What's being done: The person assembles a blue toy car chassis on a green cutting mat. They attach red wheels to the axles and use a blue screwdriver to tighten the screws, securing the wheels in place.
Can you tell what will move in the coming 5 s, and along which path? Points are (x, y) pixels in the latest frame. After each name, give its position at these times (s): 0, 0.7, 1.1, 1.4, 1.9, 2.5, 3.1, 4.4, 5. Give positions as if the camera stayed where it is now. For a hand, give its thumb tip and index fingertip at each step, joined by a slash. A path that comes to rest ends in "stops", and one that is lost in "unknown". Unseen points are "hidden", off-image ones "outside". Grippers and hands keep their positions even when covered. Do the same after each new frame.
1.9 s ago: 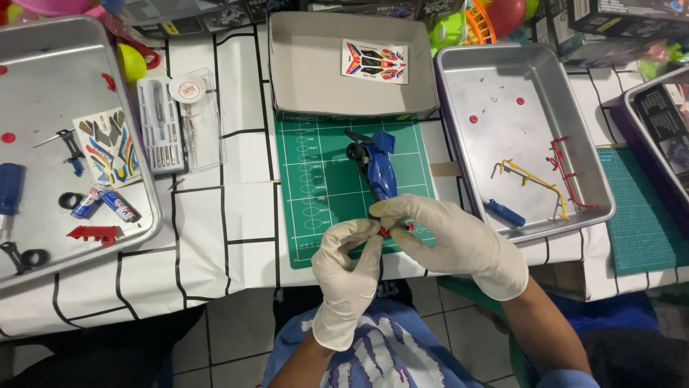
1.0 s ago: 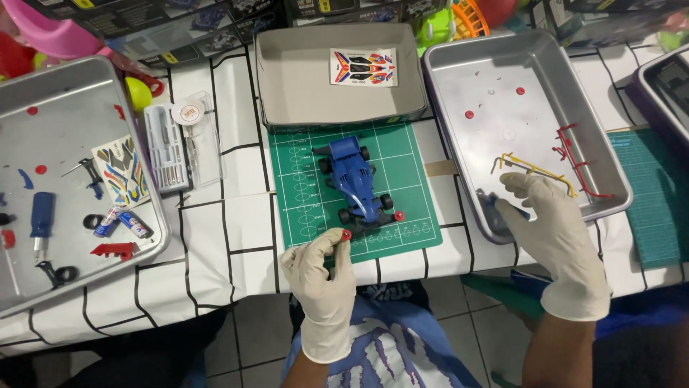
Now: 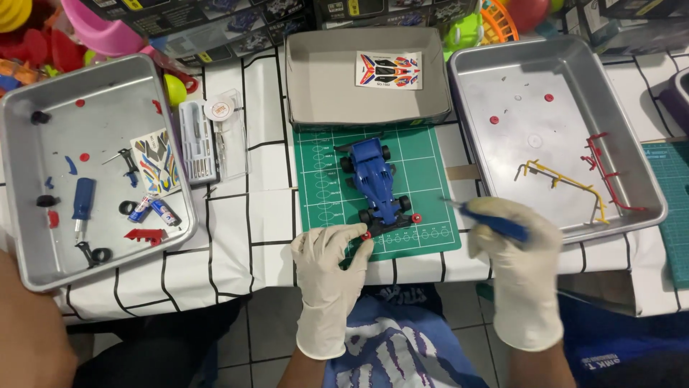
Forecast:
blue toy car: (376, 183) (373, 176) (371, 174) (371, 173) (369, 170) (370, 171) (369, 168) (371, 173) (374, 173)
blue screwdriver: (495, 223) (393, 204) (389, 206) (388, 206) (368, 208) (369, 214) (364, 215) (365, 216) (400, 205)
right hand: (477, 229)/(477, 210) (390, 203)/(377, 201) (384, 206)/(373, 202) (382, 204)/(371, 204) (348, 222)/(354, 215) (362, 224)/(346, 188) (355, 224)/(335, 206) (349, 223)/(343, 216) (396, 217)/(392, 200)

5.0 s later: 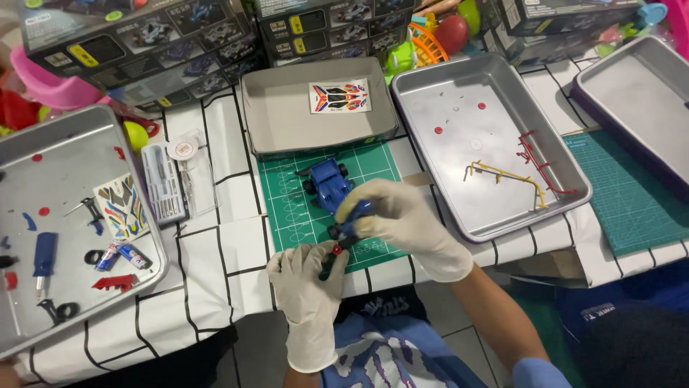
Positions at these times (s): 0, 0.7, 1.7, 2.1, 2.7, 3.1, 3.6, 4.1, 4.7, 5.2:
blue toy car: (334, 192) (356, 195) (366, 199) (372, 203) (350, 223) (349, 219) (349, 218) (347, 222) (359, 225) (354, 229)
blue screwdriver: (356, 217) (467, 187) (475, 198) stops
small red roller wheel: (438, 130) (438, 130) (448, 129) (452, 128) (395, 208) (391, 206) stops
left hand: (347, 252)/(333, 249) (377, 216)/(326, 171) (389, 231)/(337, 165) (382, 220)/(362, 162) (360, 252)/(318, 200) (356, 263)/(323, 211) (357, 263)/(328, 217) (353, 264)/(324, 214) (350, 256)/(307, 204) (305, 284)/(242, 224)
right hand: (351, 227)/(346, 212) (469, 199)/(477, 191) (446, 141)/(440, 133) (454, 143)/(446, 130) (395, 216)/(396, 203) (390, 212)/(390, 198) (388, 213)/(390, 199) (391, 217)/(397, 193) (501, 95)/(488, 82) (470, 93)/(458, 84)

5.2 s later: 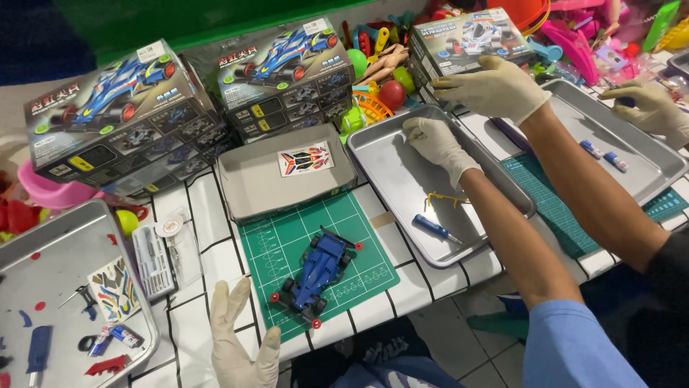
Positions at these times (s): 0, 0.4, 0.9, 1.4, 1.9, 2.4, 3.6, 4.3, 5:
tiny metal screw: hidden hidden (357, 305) (355, 308) (353, 313) (346, 310) (345, 288) (343, 290) (340, 294)
left hand: (277, 328)/(219, 284) (297, 318)/(279, 290) (356, 306)/(349, 310) (351, 306)/(346, 318) (345, 310)/(345, 319) (334, 309)/(337, 318) (340, 289)/(330, 287) stops
right hand: (415, 139)/(404, 132) (394, 148)/(393, 129) (366, 308)/(375, 283) (361, 307)/(369, 291) (356, 312)/(364, 298) (353, 310)/(355, 300) (354, 285)/(355, 282) (352, 286)/(356, 279) (344, 291)/(351, 280)

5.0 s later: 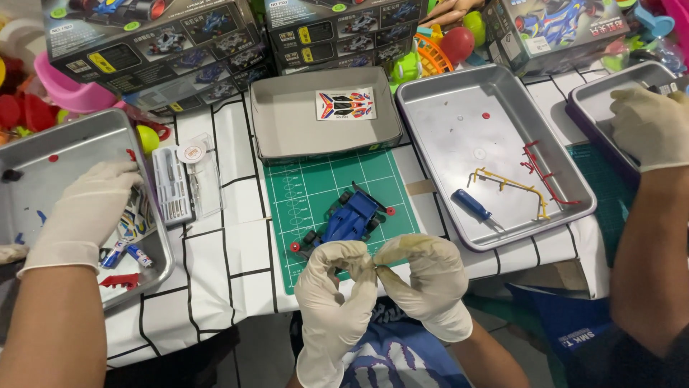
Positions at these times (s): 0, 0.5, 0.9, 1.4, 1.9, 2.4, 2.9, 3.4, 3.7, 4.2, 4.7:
left hand: (370, 261)/(361, 255) (369, 265)/(361, 251) (347, 255)/(311, 226) (372, 274)/(311, 219) (372, 272)/(313, 217) (373, 273)/(314, 217) (372, 273)/(315, 217) (373, 273)/(315, 217) (373, 273)/(315, 217) (373, 273)/(316, 217) (359, 262)/(321, 224)
right hand: (377, 264)/(389, 255) (381, 266)/(384, 255) (404, 220)/(402, 193) (403, 207)/(383, 187) (402, 209)/(381, 189) (400, 211)/(381, 191) (398, 212)/(377, 192) (396, 212)/(373, 191) (396, 214)/(373, 191) (399, 212)/(375, 195) (397, 209)/(383, 188)

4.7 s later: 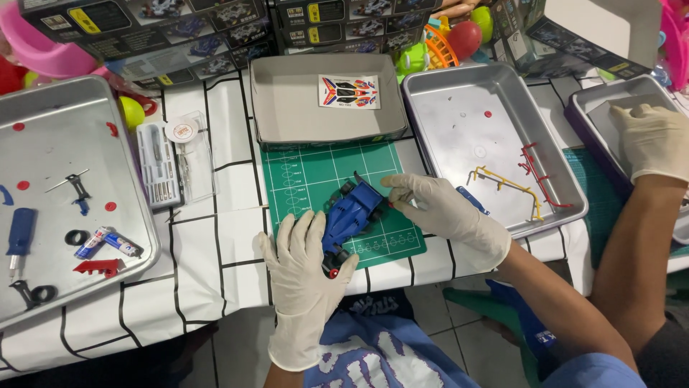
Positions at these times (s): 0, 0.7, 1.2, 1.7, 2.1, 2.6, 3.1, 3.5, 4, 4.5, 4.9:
blue screwdriver: (472, 199) (472, 199) (472, 199) (472, 199) (472, 199) (472, 199) (479, 197) (486, 182) (412, 201) (400, 196) (396, 200)
small red roller wheel: (391, 203) (391, 203) (391, 203) (391, 203) (391, 203) (391, 203) (391, 203) (390, 206) (370, 225) (363, 228) (363, 229)
left hand: (357, 256)/(320, 215) (358, 257)/(319, 214) (358, 257)/(319, 215) (357, 256)/(318, 215) (356, 256)/(319, 215) (359, 256)/(320, 215) (369, 257)/(319, 202) (359, 241)/(344, 189) (358, 249)/(343, 170) (360, 248)/(365, 173) (366, 246)/(366, 175)
right hand: (397, 204)/(385, 182) (400, 204)/(386, 184) (397, 204)/(383, 183) (402, 206)/(384, 182) (399, 204)/(381, 188) (398, 204)/(378, 188) (475, 206)/(481, 195) (484, 197)/(487, 183) (417, 194)/(406, 192) (402, 193)/(389, 192) (396, 198)/(382, 197)

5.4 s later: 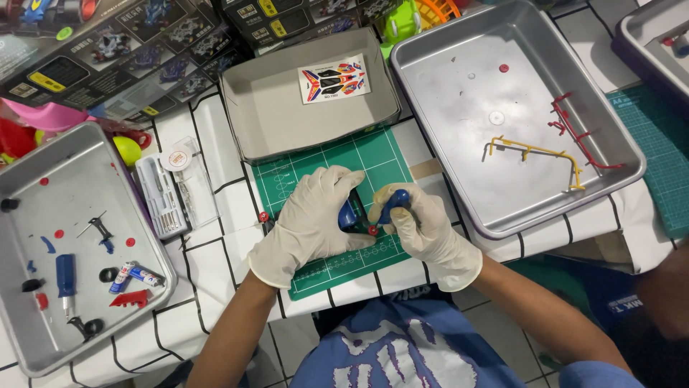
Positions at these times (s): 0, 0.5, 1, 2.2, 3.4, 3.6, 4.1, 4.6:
blue toy car: (347, 216) (347, 214) (348, 213) (350, 214) (348, 213) (344, 217) (336, 219) (338, 230)
blue screwdriver: (393, 206) (392, 209) (395, 211) (410, 211) (410, 209) (482, 199) (473, 172) (484, 179)
left hand: (375, 248)/(362, 176) (373, 248)/(361, 177) (375, 246)/(360, 177) (374, 244)/(359, 180) (375, 245)/(360, 177) (370, 253)/(359, 172) (348, 251)/(324, 191) (348, 266)/(336, 206)
right hand: (392, 206)/(381, 204) (388, 211)/(377, 207) (377, 220)/(380, 208) (402, 219)/(405, 209) (389, 229)/(402, 209) (469, 208)/(484, 199) (481, 200)/(492, 189) (482, 85)/(471, 79)

